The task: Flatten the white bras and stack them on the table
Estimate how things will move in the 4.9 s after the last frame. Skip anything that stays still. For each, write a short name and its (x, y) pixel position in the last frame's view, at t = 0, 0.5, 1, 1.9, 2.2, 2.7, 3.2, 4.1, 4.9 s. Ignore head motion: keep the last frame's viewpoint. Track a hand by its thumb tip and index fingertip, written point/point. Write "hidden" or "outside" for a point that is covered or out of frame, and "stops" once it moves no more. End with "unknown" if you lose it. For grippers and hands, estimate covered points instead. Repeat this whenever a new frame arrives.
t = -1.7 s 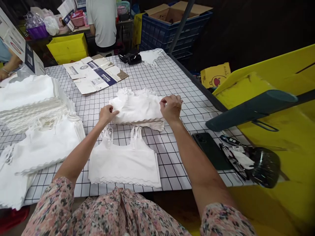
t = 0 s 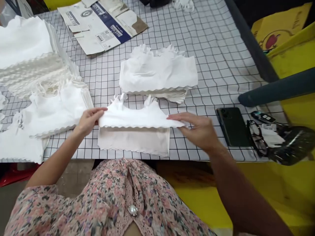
white bra: (138, 117) (136, 132) (138, 135) (135, 135) (135, 133) (135, 134) (132, 135) stops
left hand: (104, 110)/(106, 109) (106, 131)/(105, 125) (113, 132)/(115, 125) (136, 140)/(142, 134) (135, 139)/(142, 134) (136, 139)/(142, 134) (136, 139)/(142, 134) (123, 74)/(121, 72) (123, 76)/(121, 77)
right hand: (177, 123)/(169, 119) (169, 143)/(158, 142) (172, 130)/(163, 126) (162, 101)/(164, 98) (159, 104)/(159, 100) (169, 98)/(167, 99) (163, 96)/(163, 94) (189, 74)/(192, 76) (189, 78)/(193, 80)

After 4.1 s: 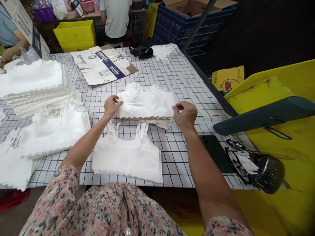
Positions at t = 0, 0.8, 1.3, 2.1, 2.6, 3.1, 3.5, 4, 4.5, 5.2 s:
white bra: (146, 104) (148, 108) (141, 131) (129, 157) (133, 157) (128, 161) (128, 161) (128, 161) (128, 161) hidden
white bra: hidden hidden (150, 104) (150, 104) (150, 104) (147, 104) (152, 105) (152, 104) (135, 141) (131, 161)
left hand: (121, 102)/(119, 101) (121, 105)/(119, 105) (111, 119)/(106, 120) (103, 148)/(99, 143) (113, 159)/(113, 143) (121, 104)/(119, 101) (124, 104)/(120, 102) (125, 102)/(123, 103) (109, 129)/(107, 126) (104, 153)/(102, 148)
right hand: (173, 108)/(176, 109) (174, 111)/(177, 113) (168, 135)/(176, 138) (157, 170)/(163, 176) (154, 162)/(163, 174) (173, 108)/(176, 108) (182, 108)/(187, 109) (178, 107)/(183, 110) (159, 145)/(159, 136) (159, 169)/(160, 162)

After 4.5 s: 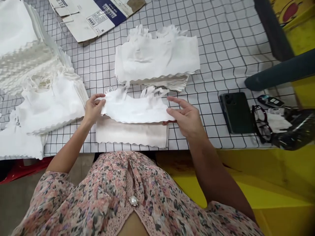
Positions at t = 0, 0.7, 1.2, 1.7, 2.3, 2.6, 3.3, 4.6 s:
white bra: (137, 109) (134, 129) (134, 127) (131, 129) (131, 129) (131, 129) (131, 129) hidden
white bra: (157, 58) (157, 58) (157, 58) (152, 59) (159, 60) (155, 61) (136, 101) (131, 127)
left hand: (107, 99)/(105, 96) (105, 125)/(103, 120) (117, 105)/(117, 91) (115, 69)/(115, 64) (125, 68)/(119, 65) (127, 70)/(119, 65) (105, 87)/(102, 86) (110, 108)/(110, 105)
right hand: (165, 109)/(166, 100) (163, 134)/(164, 127) (155, 132)/(156, 134) (190, 60)/(192, 58) (200, 55)/(206, 55) (194, 59)/(199, 61) (166, 98)/(172, 88) (155, 121)/(161, 128)

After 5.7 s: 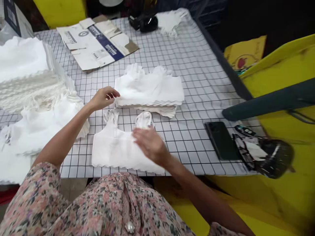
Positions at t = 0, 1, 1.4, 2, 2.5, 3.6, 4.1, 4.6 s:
white bra: (149, 88) (153, 91) (153, 91) (134, 149) (134, 151) (130, 152) stops
white bra: hidden hidden hidden (152, 90) (152, 90) (155, 89) (157, 89) (146, 119)
left hand: (112, 101)/(118, 98) (126, 95)/(121, 94) (120, 83)/(116, 84) (104, 141)/(103, 138) (108, 148)/(108, 138) (123, 92)/(120, 88) (126, 87)/(124, 88) (102, 104)/(102, 101)
right hand: (137, 140)/(132, 134) (181, 90)/(187, 92) (178, 89)/(183, 87) (159, 153)/(157, 142) (159, 156)/(160, 146) (187, 89)/(190, 90) (186, 87)/(190, 91) (180, 115)/(181, 107)

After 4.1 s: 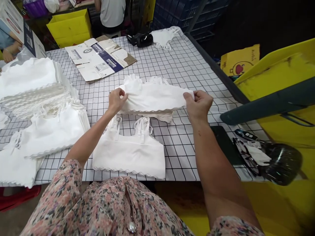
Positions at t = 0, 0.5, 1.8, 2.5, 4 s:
white bra: (154, 97) (142, 123) (128, 157) stops
white bra: hidden (146, 97) (146, 97) (145, 98) (136, 139)
left hand: (126, 95)/(123, 96) (103, 110)/(103, 108) (111, 124)/(112, 117) (120, 99)/(117, 94) (102, 131)/(100, 125)
right hand: (181, 95)/(185, 98) (174, 120)/(176, 113) (176, 117)/(179, 121) (174, 99)/(177, 100) (166, 141)/(166, 138)

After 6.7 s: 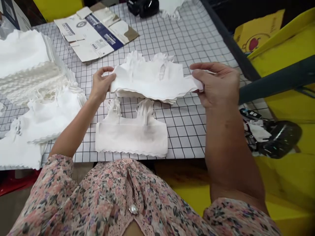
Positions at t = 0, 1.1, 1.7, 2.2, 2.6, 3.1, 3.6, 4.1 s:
white bra: (155, 83) (135, 135) (132, 136) (132, 136) (132, 136) hidden hidden hidden
white bra: hidden (150, 76) (146, 77) (154, 77) (152, 87) (136, 133) (134, 135) (132, 138)
left hand: (115, 78)/(111, 74) (117, 142)/(112, 124) (118, 79)/(117, 74) (127, 80)/(121, 80) (110, 76)/(106, 71) (104, 127)/(101, 119) (117, 140)/(112, 122) (117, 80)/(117, 76)
right hand: (184, 76)/(187, 70) (152, 146)/(156, 128) (175, 79)/(179, 78) (181, 75)/(186, 76) (186, 79)/(188, 74) (167, 135)/(164, 129) (153, 144)/(154, 126) (174, 78)/(177, 78)

